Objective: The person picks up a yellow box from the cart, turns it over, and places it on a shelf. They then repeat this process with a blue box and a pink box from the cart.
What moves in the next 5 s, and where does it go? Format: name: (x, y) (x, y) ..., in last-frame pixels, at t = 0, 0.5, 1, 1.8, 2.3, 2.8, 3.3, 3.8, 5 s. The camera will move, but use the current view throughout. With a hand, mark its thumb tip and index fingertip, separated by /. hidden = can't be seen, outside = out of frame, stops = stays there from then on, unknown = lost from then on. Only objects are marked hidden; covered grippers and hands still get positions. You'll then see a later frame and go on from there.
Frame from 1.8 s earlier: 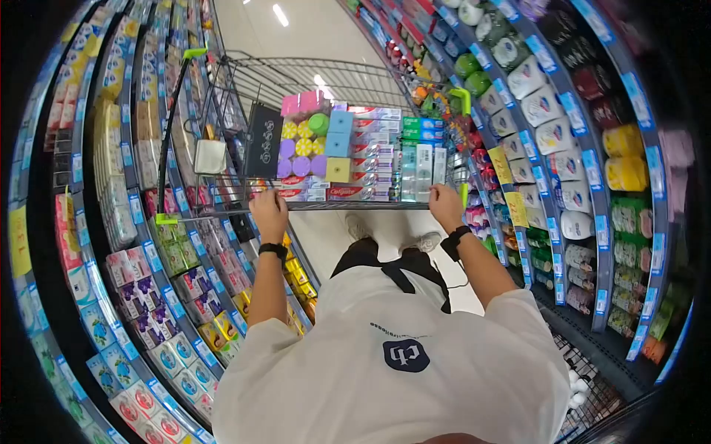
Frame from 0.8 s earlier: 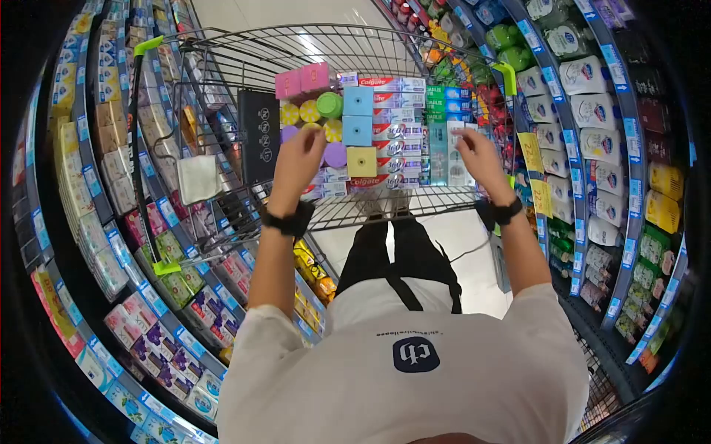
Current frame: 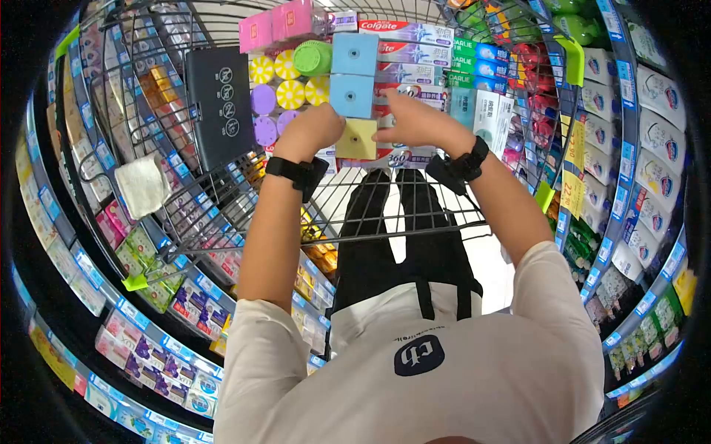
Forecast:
yellow air freshener box: (357, 139) (374, 132) (429, 105) (438, 76) (451, 65) (474, 76) (465, 66) (448, 32) (448, 35)
left hand: (339, 115)/(324, 119) (362, 122)/(337, 95) (412, 126)/(417, 77) (426, 96)/(406, 46) (450, 71)/(411, 26) (449, 90)/(412, 23) (437, 62)/(411, 15) (413, 25)/(402, 3) (418, 29)/(410, 8)
right hand: (378, 141)/(385, 95) (386, 150)/(383, 100) (438, 122)/(431, 79) (438, 105)/(447, 60) (464, 82)/(457, 48) (515, 80)/(489, 41) (493, 80)/(469, 47) (486, 38)/(466, 20) (488, 48)/(489, 4)

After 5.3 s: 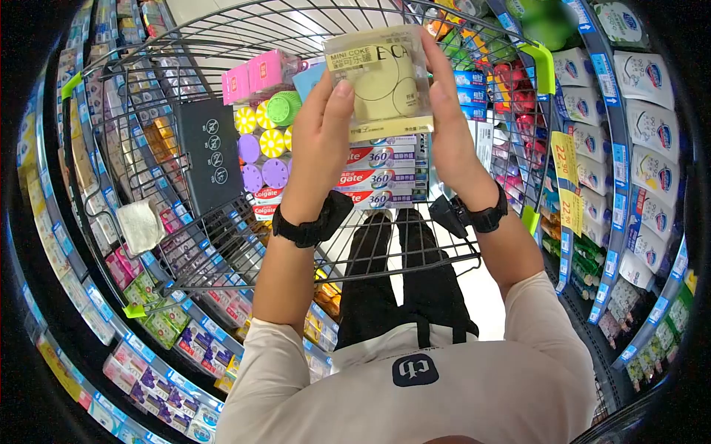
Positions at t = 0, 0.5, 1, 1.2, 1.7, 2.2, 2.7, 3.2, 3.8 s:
yellow air freshener box: (378, 83) (393, 92) (388, 92) (387, 92) (387, 93) (394, 109) (391, 105) (413, 127) (395, 218)
left hand: (345, 83)/(352, 64) (339, 82)/(341, 60) (359, 86)/(336, 56) (358, 87)/(337, 59) (357, 87)/(335, 61) (330, 86)/(342, 66) (365, 95)/(347, 62) (383, 176)/(333, 70) (380, 235)/(324, 174)
right hand: (431, 87)/(423, 33) (402, 89)/(420, 42) (441, 71)/(419, 43) (439, 72)/(418, 46) (437, 71)/(412, 48) (412, 82)/(403, 57) (420, 81)/(420, 57) (419, 176)/(448, 72) (417, 291)/(463, 171)

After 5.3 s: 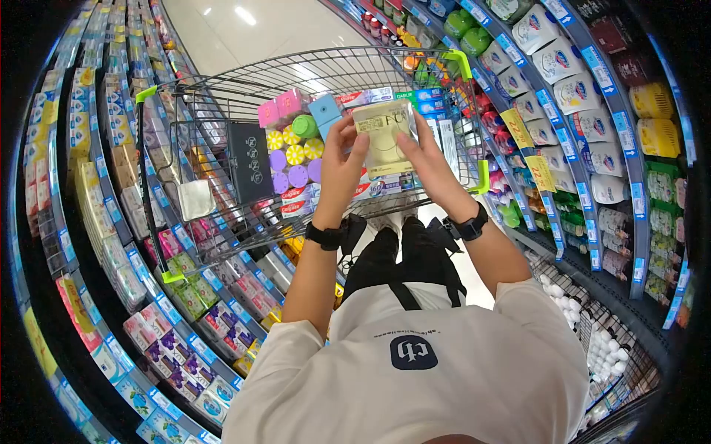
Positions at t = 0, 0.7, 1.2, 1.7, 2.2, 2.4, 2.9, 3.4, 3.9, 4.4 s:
yellow air freshener box: (388, 138) (499, 186) (638, 250) (677, 275) hidden hidden hidden hidden hidden hidden
left hand: (365, 135)/(353, 114) (498, 146)/(499, 155) (646, 279)/(659, 211) unknown
right hand: (399, 133)/(411, 111) (565, 199)/(525, 164) (641, 293)/(672, 245) unknown

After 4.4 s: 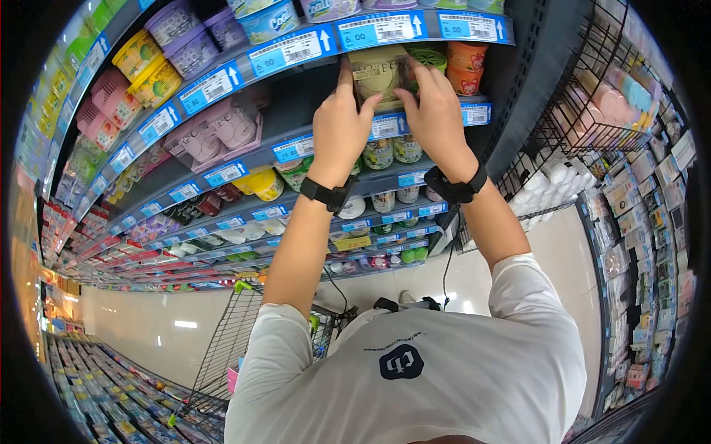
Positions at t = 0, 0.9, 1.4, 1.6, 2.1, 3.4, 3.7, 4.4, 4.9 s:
blue air freshener box: (258, 371) (258, 371) (258, 371) (258, 371) (258, 371) (260, 370) (241, 374) (237, 372) (233, 372)
left hand: (379, 97)/(347, 58) (315, 242)/(309, 236) (272, 353)/(272, 349) (270, 383)/(270, 379) (259, 391)/(259, 389) (266, 379)/(248, 371) (250, 382)/(231, 373) (226, 382)/(229, 373) (222, 383)/(228, 372)
right hand: (403, 89)/(409, 59) (389, 209)/(383, 200) (323, 300)/(314, 297) (309, 333)/(300, 330) (281, 389)/(266, 380) (271, 368)/(254, 363) (250, 377)/(235, 362) (230, 361)/(232, 358) (226, 365)/(227, 359)

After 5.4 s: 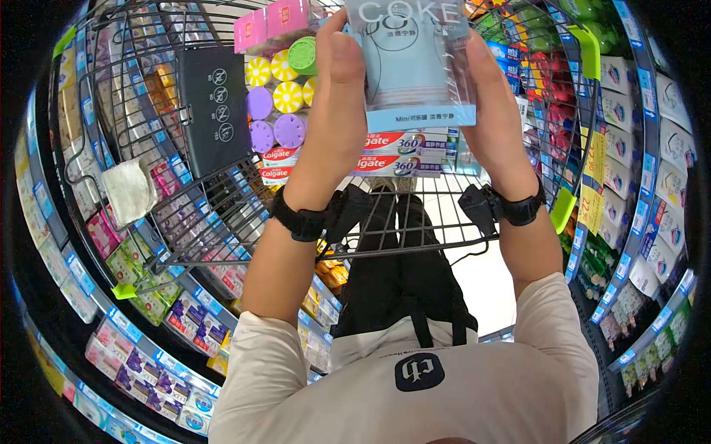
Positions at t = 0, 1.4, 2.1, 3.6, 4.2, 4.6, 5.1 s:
left hand: (328, 35)/(364, 13) (341, 39)/(353, 21) (336, 38)/(354, 19) (327, 40)/(344, 18) (335, 43)/(336, 27) (386, 48)/(339, 14) (358, 40)/(379, 21)
right hand: (476, 41)/(438, 24) (477, 43)/(438, 32) (475, 44)/(437, 32) (466, 55)/(435, 23) (456, 61)/(438, 28) (448, 57)/(443, 17) (465, 55)/(446, 8)

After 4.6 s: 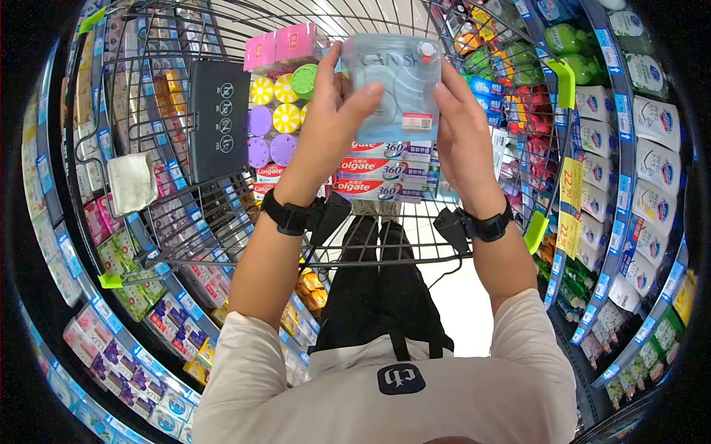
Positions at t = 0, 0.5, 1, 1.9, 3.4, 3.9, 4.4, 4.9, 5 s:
blue air freshener box: (392, 89) (390, 87) (391, 89) (394, 90) (385, 87) (402, 102) (404, 112) (403, 120) (408, 131)
left hand: (377, 81)/(343, 47) (356, 73)/(375, 57) (365, 79)/(368, 54) (365, 78)/(368, 54) (404, 107)/(325, 50) (380, 91)/(374, 65) (345, 71)/(369, 66) (346, 99)/(375, 81) (348, 105)/(384, 93)
right hand: (427, 89)/(428, 55) (440, 88)/(430, 48) (439, 88)/(433, 46) (438, 90)/(435, 48) (404, 107)/(436, 55) (416, 105)/(450, 52) (408, 102)/(427, 60) (476, 109)/(453, 75) (468, 117)/(439, 89)

